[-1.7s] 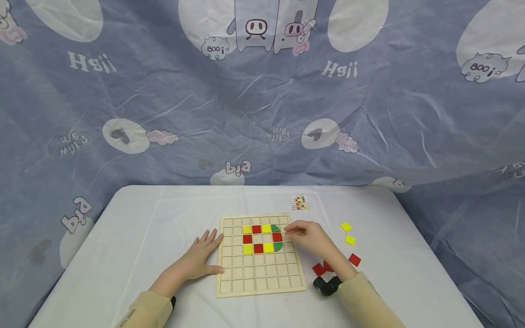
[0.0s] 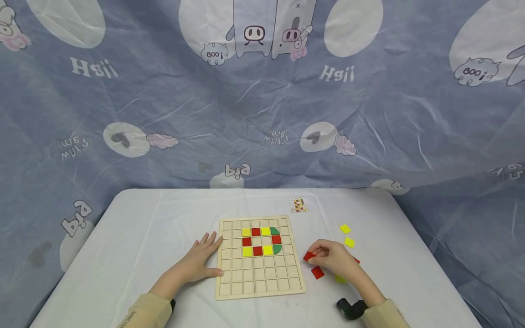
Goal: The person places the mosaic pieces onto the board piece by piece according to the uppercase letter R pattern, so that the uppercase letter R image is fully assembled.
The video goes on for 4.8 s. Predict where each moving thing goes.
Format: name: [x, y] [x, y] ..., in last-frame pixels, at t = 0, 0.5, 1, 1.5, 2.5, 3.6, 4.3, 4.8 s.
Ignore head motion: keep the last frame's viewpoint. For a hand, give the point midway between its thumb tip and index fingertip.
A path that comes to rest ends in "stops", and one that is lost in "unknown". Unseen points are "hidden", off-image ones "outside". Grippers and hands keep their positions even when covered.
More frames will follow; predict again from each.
red square tile: [309, 258] [260, 259] [248, 263] stops
yellow square tile: [340, 280] [340, 280] [340, 280] [340, 280] [340, 277] [301, 268] [249, 271] [248, 274]
right hand: [314, 259] [267, 259] [254, 261] [256, 261] [342, 270] [305, 269] [254, 271] [254, 274]

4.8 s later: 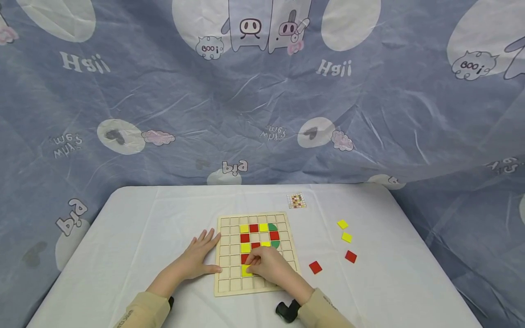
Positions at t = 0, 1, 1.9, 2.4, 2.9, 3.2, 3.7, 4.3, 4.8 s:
red square tile: [315, 267] hidden [314, 268] [307, 267] [260, 275] [248, 280] stops
right hand: [252, 270] [294, 253] [323, 271] [312, 269] [266, 274] [254, 279] [252, 282] [309, 238] [350, 233]

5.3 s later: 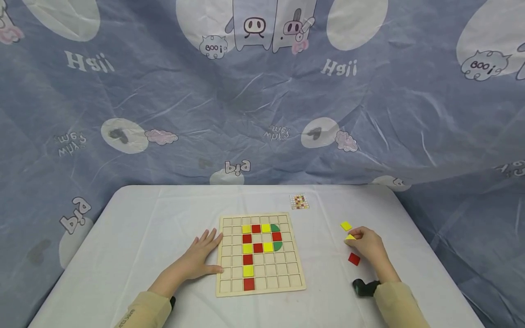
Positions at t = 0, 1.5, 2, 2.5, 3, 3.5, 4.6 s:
yellow square tile: [350, 239] [259, 259] stops
red square tile: [354, 259] [354, 259] [354, 259] [354, 257] [354, 256] [355, 257] [276, 266]
right hand: [356, 240] [264, 258] [268, 256] [322, 241] [355, 253] [356, 258] [279, 265]

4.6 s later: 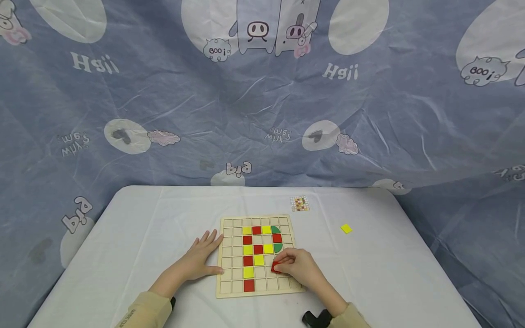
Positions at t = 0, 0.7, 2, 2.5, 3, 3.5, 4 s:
yellow square tile: [346, 229] [346, 229] [346, 227] [346, 227] [323, 238] [288, 278] [285, 283]
right hand: [279, 267] [276, 270] [354, 230] [354, 231] [329, 240] [292, 277] [288, 282]

